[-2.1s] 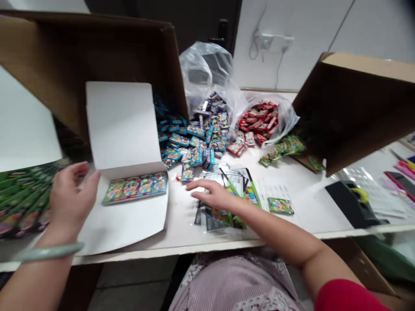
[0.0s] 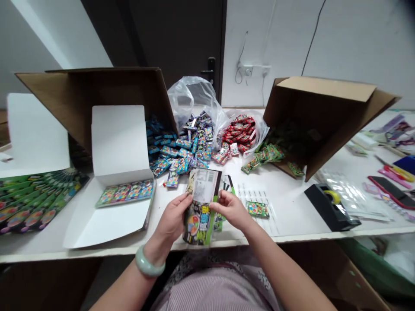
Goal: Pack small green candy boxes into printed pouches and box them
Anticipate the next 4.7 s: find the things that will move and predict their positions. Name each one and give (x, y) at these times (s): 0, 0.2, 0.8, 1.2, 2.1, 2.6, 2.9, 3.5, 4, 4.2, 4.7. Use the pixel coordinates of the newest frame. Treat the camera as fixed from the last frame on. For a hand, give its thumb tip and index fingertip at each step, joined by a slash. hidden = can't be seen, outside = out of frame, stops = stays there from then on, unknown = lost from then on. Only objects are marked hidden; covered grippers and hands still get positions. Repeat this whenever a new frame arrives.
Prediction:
printed pouch: (202, 207) (202, 230) (205, 246) (201, 251) (201, 250) (209, 238) (211, 234) (210, 232) (208, 234) (205, 236) (205, 236)
sticker sheet: (257, 207) (257, 207) (257, 207) (257, 207) (257, 207) (257, 207) (257, 207) (246, 204) hidden hidden hidden
left hand: (196, 197)/(200, 196) (194, 198)/(193, 187) (194, 212)/(198, 214) (197, 219)/(199, 218) (196, 228)/(199, 226) (201, 217)/(204, 216) (202, 210)/(204, 211) (206, 211)/(206, 210) (205, 211)/(206, 211) (204, 211)/(205, 211) (209, 212)/(204, 211)
right hand: (207, 208)/(210, 205) (208, 224)/(211, 218) (218, 213)/(218, 215) (215, 218)/(219, 219) (217, 228)/(216, 226) (221, 217)/(219, 218) (244, 183)/(240, 182) (240, 188)/(242, 189) (213, 200)/(217, 203) (206, 204)/(210, 207) (208, 206)/(210, 207)

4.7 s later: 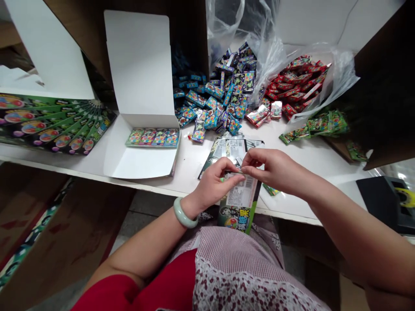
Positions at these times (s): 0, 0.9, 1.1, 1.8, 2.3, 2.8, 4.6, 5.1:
printed pouch: (239, 202) (227, 192) (227, 189) (225, 183) (220, 163) (224, 167) hidden hidden
green candy box: hidden (294, 133) (294, 133) (294, 142) (258, 150) (259, 152) hidden hidden
left hand: (244, 177)/(237, 174) (219, 161)/(215, 159) (220, 159)/(216, 157) (215, 152)/(210, 148) (203, 160)/(195, 152) (216, 177)/(230, 154) unknown
right hand: (243, 170)/(246, 172) (287, 179)/(288, 174) (297, 166)/(300, 164) (299, 150)/(297, 144) (263, 161)/(261, 154) (265, 163)/(252, 144) (282, 48)/(284, 47) unknown

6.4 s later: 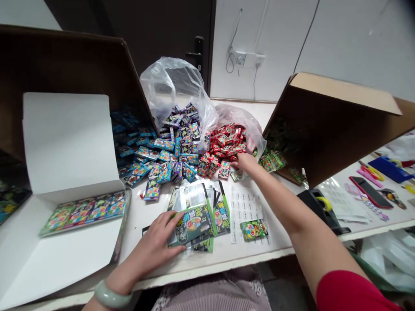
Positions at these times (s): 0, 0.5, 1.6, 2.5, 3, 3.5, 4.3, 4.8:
printed pouch: (185, 227) (182, 228) (177, 235) (173, 239) (168, 240) (167, 235) (173, 232) (181, 236)
red candy box: hidden (234, 168) (220, 211) hidden hidden hidden hidden hidden
purple candy box: hidden hidden hidden (181, 181) (176, 176) (202, 202) (201, 219) (207, 228)
left hand: (178, 243)/(186, 215) (175, 243)/(179, 215) (176, 256)/(175, 221) (173, 262)/(170, 223) (168, 265)/(164, 224) (165, 258)/(161, 223) (171, 255)/(168, 219) (176, 262)/(175, 221)
right hand: (232, 162)/(236, 160) (236, 165)/(235, 158) (222, 224)/(213, 199) (204, 205)/(198, 197) (182, 172)/(184, 165) (207, 203)/(219, 203) (219, 226)/(199, 207) (211, 239)/(192, 214)

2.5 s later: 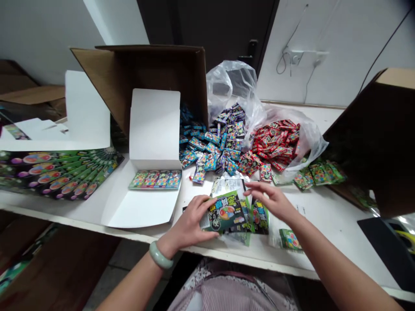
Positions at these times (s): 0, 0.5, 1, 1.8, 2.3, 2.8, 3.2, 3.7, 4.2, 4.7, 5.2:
printed pouch: (219, 214) (214, 213) (213, 209) (219, 208) (227, 213) (220, 212) (214, 208) (213, 204) (216, 211) (225, 218) (231, 215)
purple candy box: (230, 166) (223, 162) (249, 189) (253, 202) (258, 211) hidden hidden hidden hidden hidden hidden
blue candy box: hidden hidden hidden hidden (232, 169) (230, 166) (237, 166) (245, 198) (259, 194) (258, 218) (252, 207)
left hand: (217, 234)/(218, 199) (212, 234)/(213, 199) (210, 228)/(211, 198) (215, 227)/(217, 196) (220, 235)/(222, 199) (217, 233)/(217, 196) (211, 229)/(210, 193) (212, 224)/(208, 193) (214, 231)/(213, 197) (220, 243)/(223, 203) (231, 242)/(222, 200)
right hand: (250, 192)/(244, 184) (228, 161)/(229, 155) (251, 192)/(261, 196) (263, 216)/(247, 193) (255, 225)/(239, 197) (238, 171)/(237, 167) (239, 166)/(239, 163) (262, 204)/(247, 201) (256, 207)/(258, 184) (260, 233)/(241, 206) (250, 221)/(249, 199)

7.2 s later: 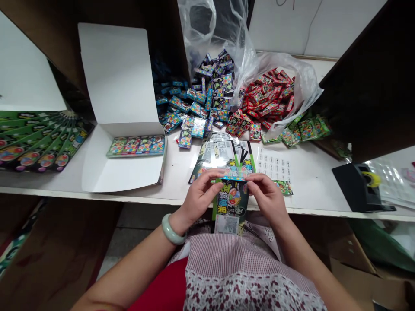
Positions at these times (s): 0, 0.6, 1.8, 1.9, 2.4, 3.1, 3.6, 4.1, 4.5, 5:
left hand: (222, 184)/(225, 179) (228, 181)/(229, 176) (232, 187)/(234, 178) (232, 184)/(233, 177) (230, 184)/(233, 176) (232, 181)/(231, 176) (236, 187)/(233, 179) (233, 178)/(230, 178) (225, 177)/(223, 176) (224, 179)/(226, 176)
right hand: (247, 182)/(246, 182) (240, 180)/(243, 179) (246, 173)/(242, 175) (245, 172)/(241, 174) (243, 171)/(239, 174) (241, 170)/(240, 173) (239, 170)/(244, 174) (243, 180)/(238, 175) (247, 182)/(242, 179) (249, 186)/(244, 183)

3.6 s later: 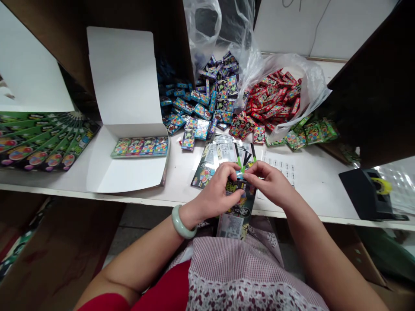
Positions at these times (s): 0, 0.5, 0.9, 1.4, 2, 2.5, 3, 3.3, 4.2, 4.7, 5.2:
printed pouch: (235, 208) (232, 208) (234, 208) (234, 210) (233, 211) (236, 209) (235, 205) (236, 205) (233, 209) (236, 212) (128, 145)
sticker sheet: (279, 172) (279, 172) (279, 172) (279, 172) (279, 172) (279, 172) (275, 176) (278, 176) (276, 185) stops
left hand: (240, 191)/(237, 183) (237, 182)/(234, 182) (228, 181)/(227, 179) (228, 183)/(229, 180) (230, 191)/(232, 179) (228, 183)/(229, 179) (226, 177)/(226, 177) (228, 176)/(228, 175) (238, 183)/(231, 180) (234, 200)/(234, 186) (132, 144)/(139, 136)
right hand: (243, 174)/(248, 178) (247, 184)/(241, 179) (251, 186)/(246, 183) (253, 190)/(247, 187) (249, 190)/(241, 186) (255, 186)/(251, 184) (266, 152)/(264, 149) (267, 154)/(266, 154) (235, 177)/(242, 179) (238, 178)/(237, 182) (232, 187)/(229, 187)

